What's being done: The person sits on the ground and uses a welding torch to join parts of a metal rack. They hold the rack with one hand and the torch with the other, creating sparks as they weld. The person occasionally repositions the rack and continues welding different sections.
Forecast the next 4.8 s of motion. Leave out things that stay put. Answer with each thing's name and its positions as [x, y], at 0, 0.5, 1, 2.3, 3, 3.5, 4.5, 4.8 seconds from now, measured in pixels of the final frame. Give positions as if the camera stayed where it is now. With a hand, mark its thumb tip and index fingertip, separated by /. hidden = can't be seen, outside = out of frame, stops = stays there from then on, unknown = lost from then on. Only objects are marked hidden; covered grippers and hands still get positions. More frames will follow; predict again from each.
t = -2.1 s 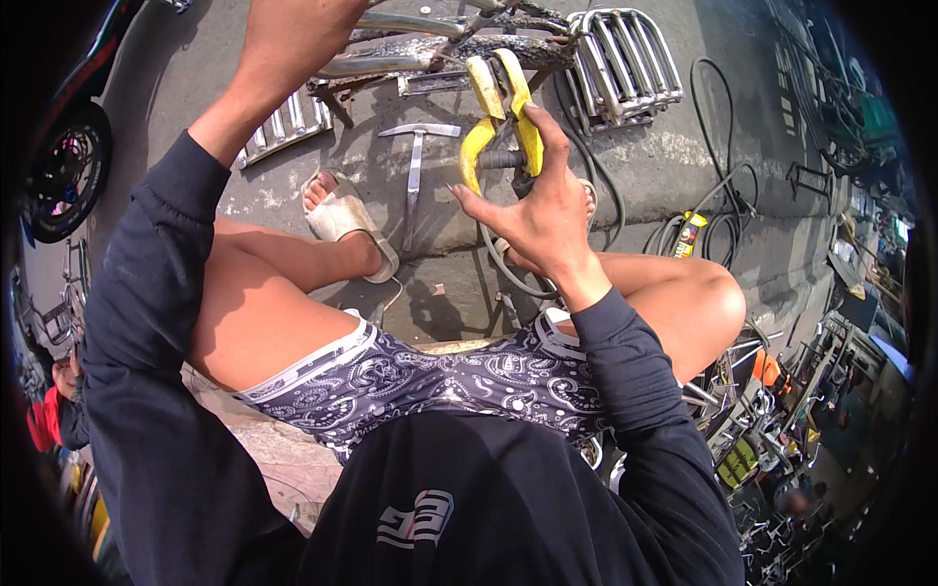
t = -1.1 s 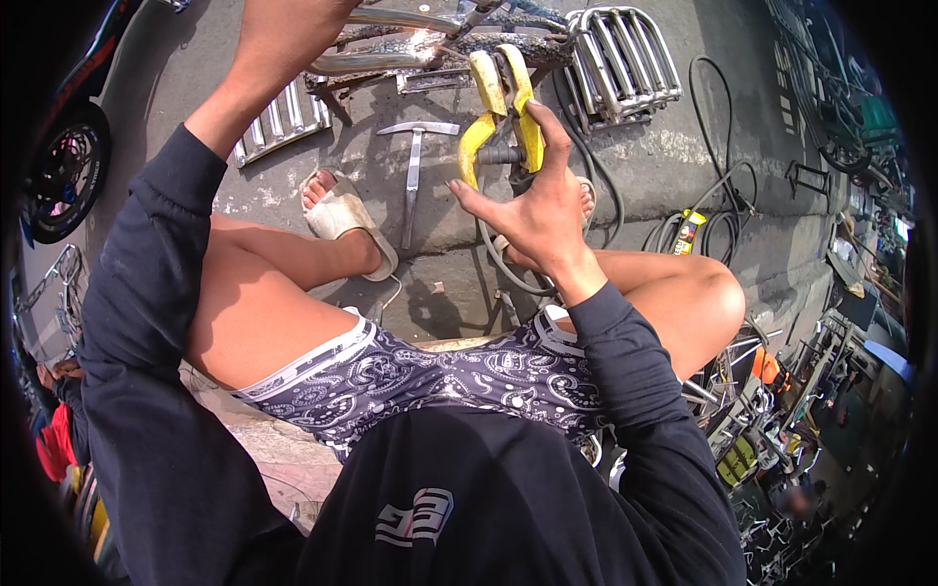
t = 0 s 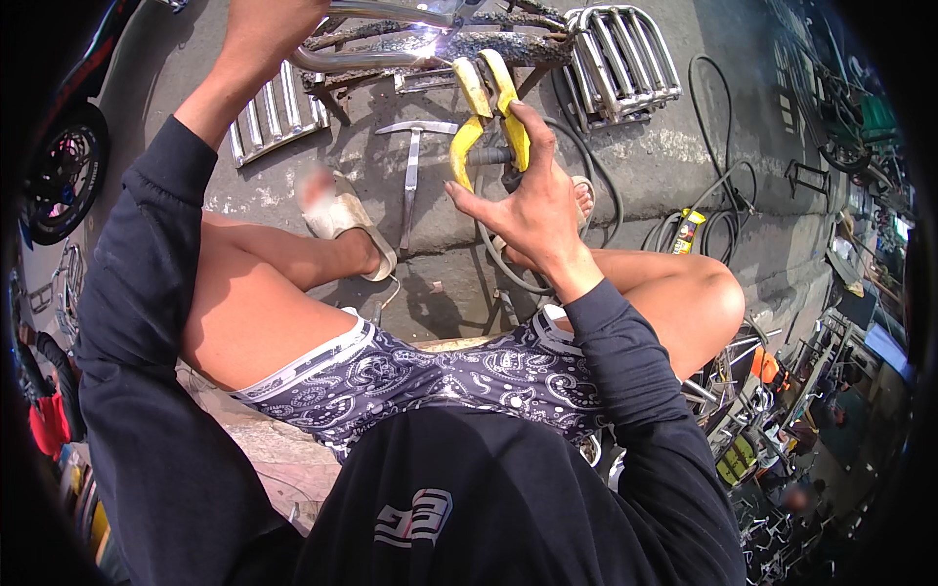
chrome tubular metal rack: [384, 21] [379, 21] [374, 21] [370, 21] [371, 20] [369, 20] [415, 10] [458, 3]
yellow electrode holder (welding torch): [492, 122] [495, 119] [491, 119] [491, 118] [496, 115] [489, 117] [539, 120] [539, 113]
right hand: [456, 194]/[519, 105] [457, 190]/[523, 104] [455, 192]/[517, 103] [454, 189]/[516, 102] [454, 185]/[522, 99] [453, 188]/[514, 100] [487, 181]/[576, 108] [484, 180]/[572, 106]

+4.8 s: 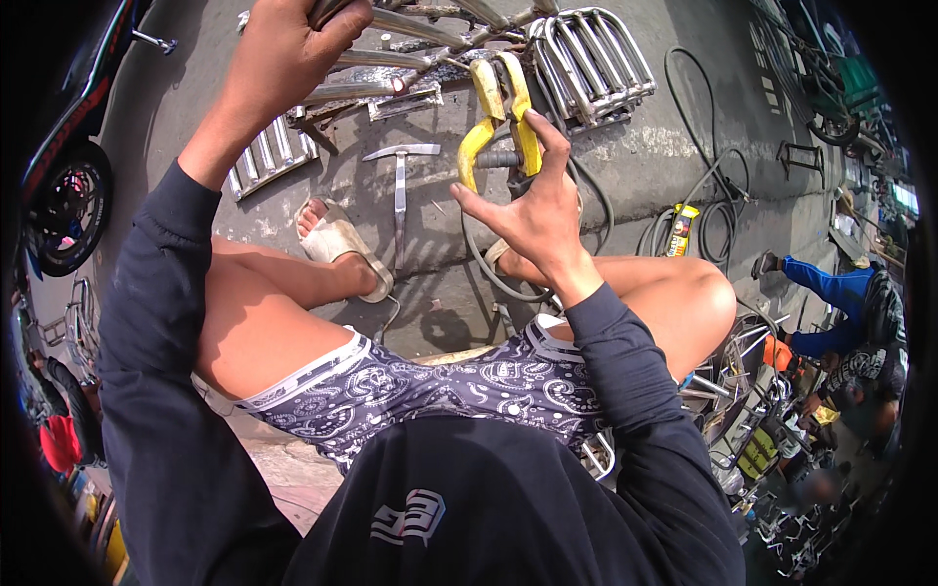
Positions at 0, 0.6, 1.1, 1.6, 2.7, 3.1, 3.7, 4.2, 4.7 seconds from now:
chrome tubular metal rack: [410, 32] [430, 27] [430, 29] [422, 34] [405, 32] [393, 37] [387, 37] [385, 36] [379, 37]
yellow electrode holder (welding torch): [503, 125] [495, 121] [493, 120] [493, 118] [489, 115] [485, 116] stops
left hand: [350, 11]/outside [392, 52]/[406, 11] [392, 58]/[399, 26] [376, 35]/[389, 7] [344, 15]/outside [326, 12]/outside [327, 7]/outside outside outside
right hand: [459, 195]/[532, 114] [456, 192]/[524, 112] [455, 190]/[522, 107] [457, 187]/[524, 106] [449, 181]/[522, 102] [448, 182]/[516, 103] [443, 181]/[509, 102] stops

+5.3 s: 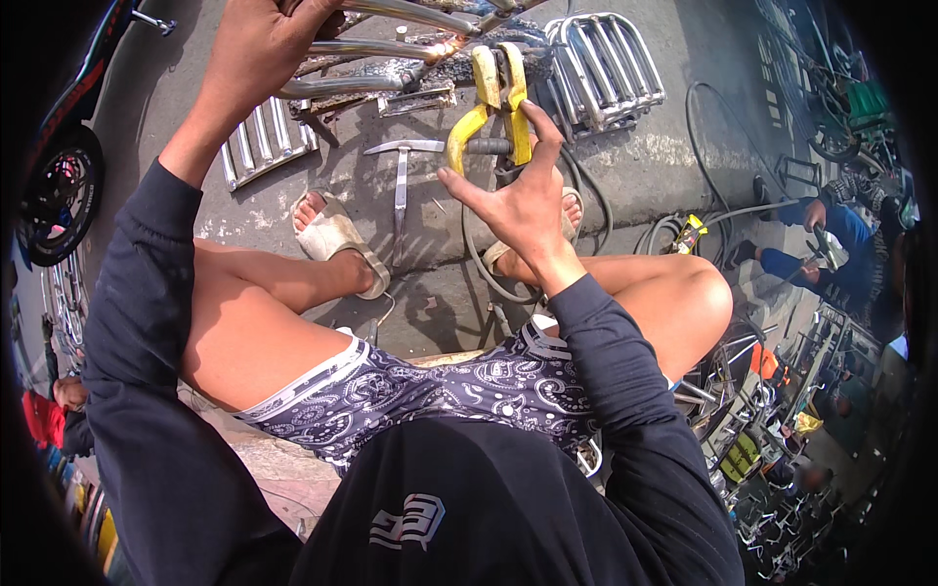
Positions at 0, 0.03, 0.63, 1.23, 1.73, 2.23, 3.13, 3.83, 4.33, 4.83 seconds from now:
chrome tubular metal rack: [390, 32] [390, 32] [384, 30] [383, 31] [381, 29] [381, 30] [419, 29] [450, 27] stops
yellow electrode holder (welding torch): [494, 114] [494, 114] [487, 114] [492, 111] [488, 112] [485, 111] [531, 111] [525, 103] stops
left hand: outside outside outside outside outside outside [359, 16]/outside [388, 57]/[379, 19] [389, 53]/outside [387, 38]/outside
right hand: [448, 180]/[524, 105] [448, 180]/[526, 104] [445, 178]/[518, 103] [444, 176]/[520, 102] [444, 176]/[518, 101] [441, 177]/[515, 100] [476, 173]/[565, 108] [475, 163]/[555, 101] stops

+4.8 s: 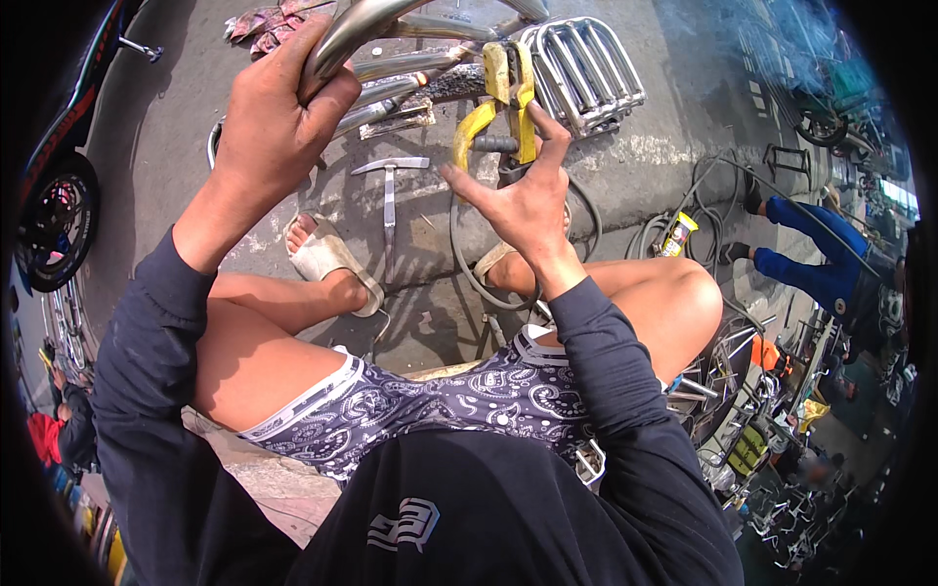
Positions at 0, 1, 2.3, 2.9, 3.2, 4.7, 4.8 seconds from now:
chrome tubular metal rack: [410, 51] [407, 45] [374, 49] stops
left hand: [355, 67]/[353, 20] [330, 60]/[329, 17] [299, 45]/[303, 10] [300, 46]/[303, 7] [296, 44]/[301, 15] stops

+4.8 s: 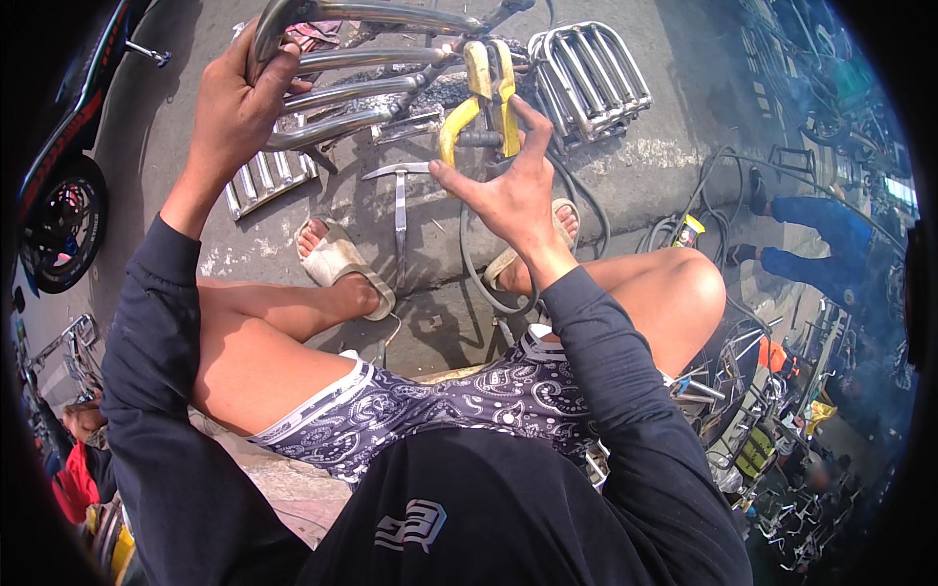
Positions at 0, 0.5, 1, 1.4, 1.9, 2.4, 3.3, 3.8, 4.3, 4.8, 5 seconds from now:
chrome tubular metal rack: [369, 59] [364, 59] [377, 55] [375, 58] [374, 60] [364, 67] [476, 86] [427, 84] [485, 56] stops
yellow electrode holder (welding torch): [485, 108] [483, 107] [490, 104] [485, 106] [482, 106] [540, 127] [608, 43] [707, 75] [697, 121] [675, 110] [672, 110]
left hand: [295, 48]/[297, 19] [296, 48]/[300, 24] [294, 46]/[297, 42] [291, 47]/[293, 43] [295, 49]/[294, 51] [298, 28]/[300, 26] [422, 64]/[439, 33] [428, 132]/[440, 105] outside outside outside
right hand: [439, 169]/[517, 102] [435, 167]/[512, 98] [439, 165]/[516, 99] [435, 169]/[514, 96] [434, 170]/[509, 97] [509, 127]/[542, 109] [560, 61]/[634, 35] [675, 68]/[685, 46] [743, 93]/[719, 96] [691, 80]/[662, 79] [684, 75]/[660, 79]

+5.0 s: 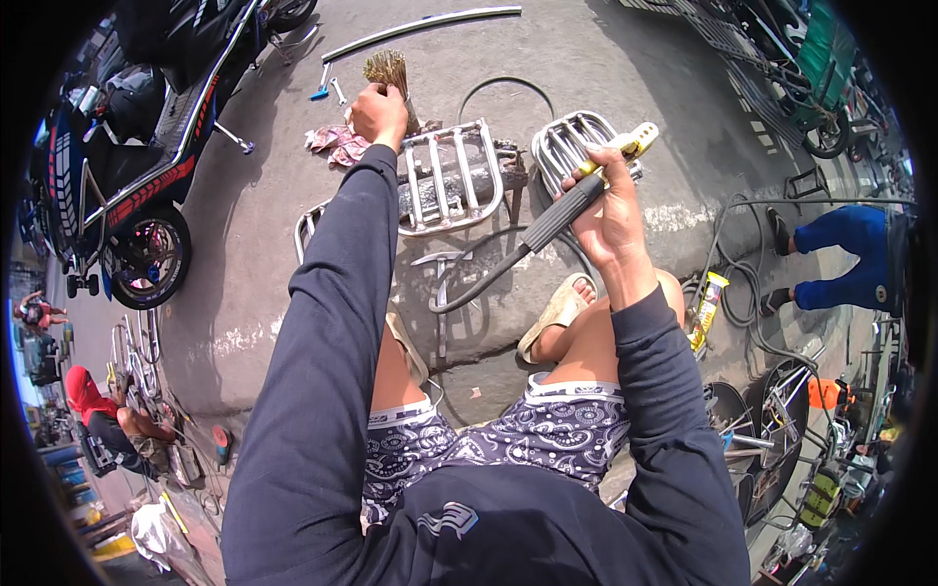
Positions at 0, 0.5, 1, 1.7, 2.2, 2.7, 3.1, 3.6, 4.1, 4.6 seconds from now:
chrome tubular metal rack: [447, 177] [447, 177] [447, 177] [447, 177] [447, 177] [447, 177] [441, 174] [442, 148] [395, 122] [401, 148]
yellow electrode holder (welding torch): [598, 176] [521, 169] [543, 164] [536, 168] [535, 169] [545, 166] [584, 145] [617, 141] [609, 151] [570, 167]
long thin welding rod: hidden [355, 80] [397, 77] [381, 70] [388, 63] [410, 86] [500, 63] [551, 69] [550, 93] hidden
left hand: [390, 85]/[385, 89] [411, 75]/[438, 58] [474, 94]/[485, 85] [456, 101]/[482, 97] [466, 105]/[489, 100] [482, 109]/[501, 99] [509, 153]/[497, 123] [475, 164]/[476, 139] [359, 86]/[346, 88] [368, 113]/[358, 117]
right hand: [595, 147]/[587, 157] [520, 198]/[507, 183] [539, 192]/[528, 191] [542, 192]/[527, 199] [539, 177]/[521, 187] [536, 169]/[528, 170] [562, 156]/[570, 136] [573, 166]/[625, 131] [565, 191]/[630, 134] [540, 213]/[592, 142]

